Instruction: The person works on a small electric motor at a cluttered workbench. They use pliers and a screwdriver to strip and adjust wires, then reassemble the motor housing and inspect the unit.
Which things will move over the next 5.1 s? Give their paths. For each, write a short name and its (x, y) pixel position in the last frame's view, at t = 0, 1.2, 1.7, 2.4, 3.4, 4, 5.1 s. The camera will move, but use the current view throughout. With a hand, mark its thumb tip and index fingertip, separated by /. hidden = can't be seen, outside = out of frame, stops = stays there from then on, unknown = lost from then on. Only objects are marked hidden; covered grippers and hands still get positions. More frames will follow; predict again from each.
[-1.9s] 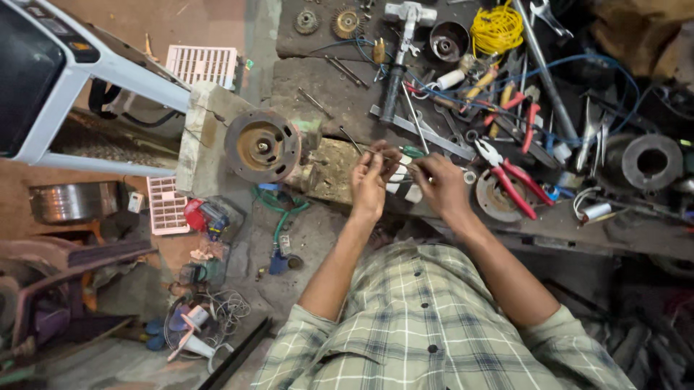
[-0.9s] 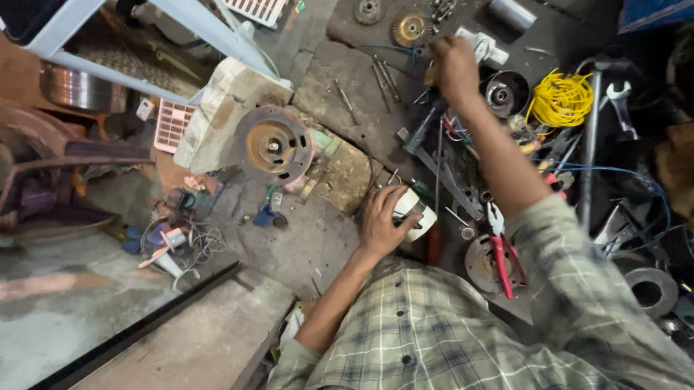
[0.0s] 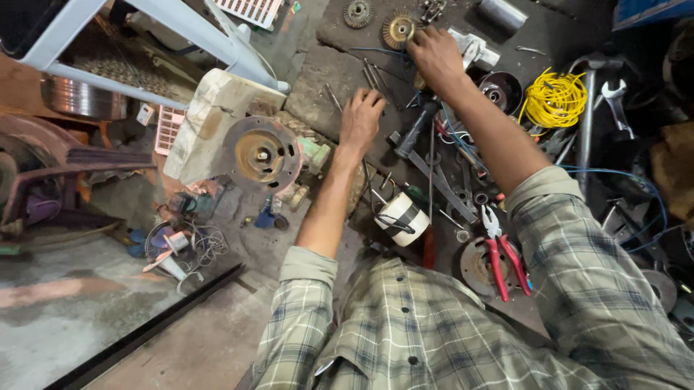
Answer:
long thin motor bolt: (371, 87) (419, 147) (418, 168) (413, 188) (416, 187) (409, 166) (368, 103)
left hand: (379, 109)/(387, 99) (411, 153)/(412, 144) (412, 175)/(413, 166) (406, 192)/(405, 184) (408, 190)/(410, 185) (396, 181)/(402, 168) (377, 226)/(377, 217)
right hand: (413, 52)/(410, 43) (426, 153)/(425, 138) (426, 174)/(426, 164) (420, 190)/(422, 183) (421, 192)/(428, 189) (422, 159)/(424, 170) (392, 211)/(408, 180)

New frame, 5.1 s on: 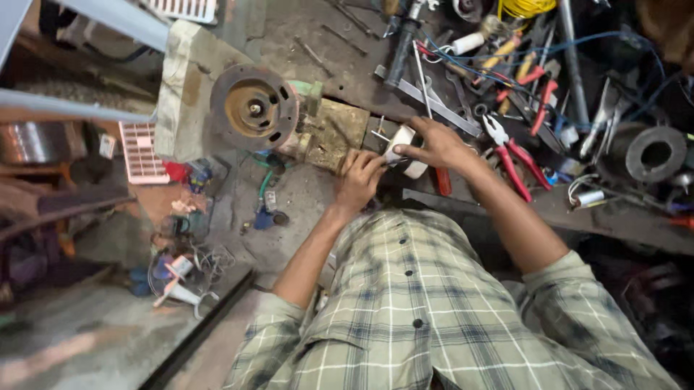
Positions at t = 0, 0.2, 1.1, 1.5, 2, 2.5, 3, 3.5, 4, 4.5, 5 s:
small white electric motor body with windings and cable: (408, 152) (405, 156) (414, 184) (425, 194) (426, 190) (407, 207) (400, 210) (389, 205) (381, 204) (377, 209) (391, 166)
white vented motor end cover: (418, 160) (417, 163) (417, 175) (428, 187) (430, 182) (411, 198) (412, 187) (408, 185) (401, 194) (397, 199) (402, 159)
left hand: (384, 170)/(383, 161) (385, 181)/(382, 173) (376, 117)/(373, 110) (387, 123)/(386, 113) (403, 43)/(394, 34) (383, 206)/(415, 168) (392, 217)/(407, 173) (382, 218)/(398, 166) (382, 224)/(397, 174) (379, 226)/(395, 177) (398, 181)/(398, 128)
right hand: (395, 152)/(401, 118) (390, 165)/(400, 117) (398, 190)/(430, 162) (405, 204)/(440, 178) (409, 200)/(439, 168) (401, 226)/(419, 175) (403, 209)/(418, 164) (394, 214)/(417, 160) (390, 222)/(401, 163) (390, 229)/(390, 170) (394, 186)/(398, 133)

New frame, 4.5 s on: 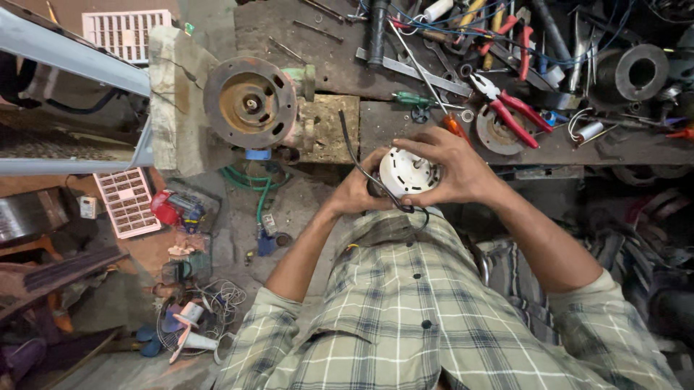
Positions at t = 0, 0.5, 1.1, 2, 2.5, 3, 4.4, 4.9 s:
small white electric motor body with windings and cable: (395, 183) (394, 142) (400, 142) (398, 136) stops
white vented motor end cover: (410, 171) (402, 134) (407, 134) (409, 127) (400, 129) (399, 133) (459, 88) (459, 88)
left hand: (395, 207)/(398, 155) (401, 161)/(389, 108) (407, 166)/(394, 110) (410, 157)/(398, 103) (402, 156)/(388, 113) (405, 147)/(396, 116) (394, 193)/(367, 130) (402, 160)/(383, 115)
right hand: (411, 202)/(396, 142) (401, 163)/(393, 109) (411, 135)/(413, 111) (403, 133)/(407, 103) (398, 156)/(391, 101) (397, 165)/(390, 110) (407, 135)/(404, 113) (395, 135)/(399, 125)

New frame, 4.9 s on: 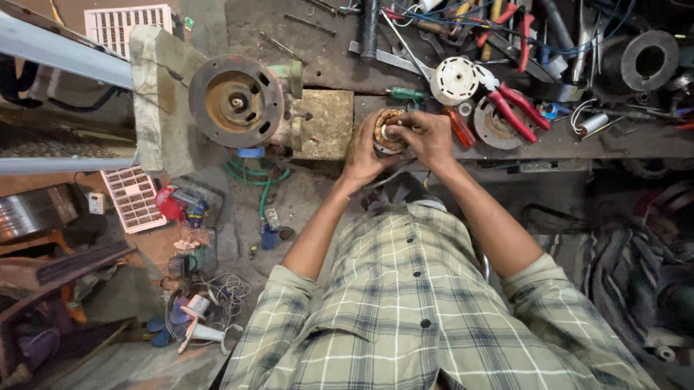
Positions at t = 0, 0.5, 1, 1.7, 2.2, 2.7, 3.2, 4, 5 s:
small white electric motor body with windings and cable: (390, 131) (391, 133) (392, 132) (398, 133) (380, 145) (356, 158) (362, 161) (358, 162) (379, 118)
black motor end cover: (556, 91) (556, 91) (556, 91) (556, 91) (556, 91) (556, 99) (540, 78) (583, 73) (492, 136)
left hand: (400, 155)/(380, 109) (401, 157)/(380, 111) (394, 159)/(377, 110) (358, 135)/(372, 96) (347, 133)/(391, 124) (323, 145)/(367, 133) (329, 150)/(365, 137) (330, 152)/(358, 144) (383, 100)/(369, 96)
right hand: (391, 130)/(395, 120) (399, 134)/(393, 124) (385, 152)/(399, 110) (413, 166)/(433, 121) (436, 151)/(439, 122) (497, 125)/(529, 94) (546, 99)/(606, 80) (582, 79)/(607, 46) (533, 127)/(470, 101)

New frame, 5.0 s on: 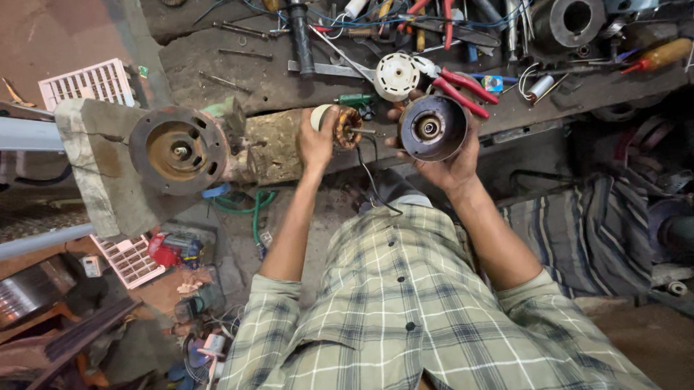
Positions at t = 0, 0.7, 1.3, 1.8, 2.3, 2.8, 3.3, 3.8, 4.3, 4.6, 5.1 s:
small white electric motor body with windings and cable: (337, 127) (342, 133) (342, 142) (347, 149) (346, 146) (346, 152) (358, 148) (369, 129) (365, 119) (371, 113) (363, 110)
black motor end cover: (433, 128) (376, 138) (369, 152) (360, 167) (358, 167) (360, 162) (376, 164) (389, 149) (386, 134) (395, 132) (385, 141)
left hand: (335, 109)/(323, 108) (334, 119)/(329, 118) (336, 131)/(329, 128) (327, 139)/(338, 133) (313, 138)/(315, 131) (321, 144)/(327, 136) (364, 177)/(327, 126) (391, 165)/(335, 111) (374, 132)/(336, 99) (336, 126)/(358, 104) (327, 123)/(362, 100)
right hand: (474, 108)/(412, 94) (369, 171)/(378, 112) (362, 175)/(372, 120) (357, 194)/(372, 127) (348, 184)/(364, 126) (355, 193)/(363, 120) (385, 154)/(377, 111) (393, 151)/(387, 97) (399, 173)/(391, 93) (391, 158)/(395, 84) (379, 160)/(391, 93)

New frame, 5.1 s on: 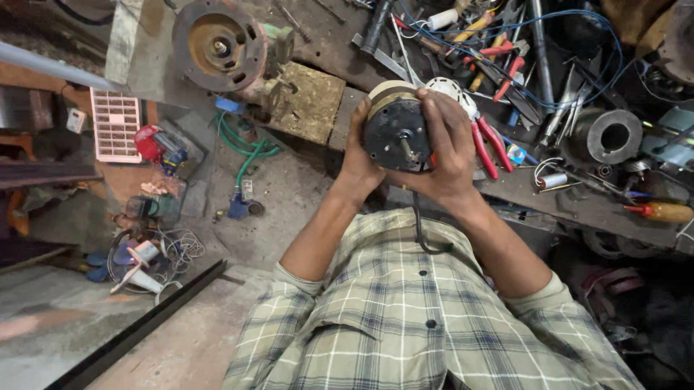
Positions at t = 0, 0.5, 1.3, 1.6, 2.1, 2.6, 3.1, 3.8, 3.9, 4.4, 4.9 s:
small white electric motor body with windings and cable: (396, 106) (389, 103) (382, 95) (382, 96) (383, 95) (387, 90) (385, 102) (387, 123) (387, 124) (353, 101) (349, 103)
black motor end cover: (400, 133) (396, 131) (385, 124) (383, 126) (386, 125) (392, 118) (392, 128) (393, 146) (392, 147) (370, 115) (365, 117)
left hand: (359, 102)/(400, 100) (356, 99)/(396, 96) (345, 93)/(390, 90) (345, 93)/(381, 87) (352, 88)/(389, 87) (358, 110)/(374, 89) (391, 156)/(369, 94) (398, 169)/(378, 104) (399, 171)/(379, 107) (380, 131)/(339, 92) (376, 129)/(336, 92)
right hand: (385, 156)/(428, 98) (378, 157)/(426, 97) (380, 135)/(412, 86) (377, 136)/(409, 90) (375, 137)/(411, 88) (377, 132)/(416, 82) (396, 138)/(408, 77) (388, 150)/(396, 94) (387, 144)/(393, 97) (393, 133)/(404, 126) (382, 142)/(387, 160)

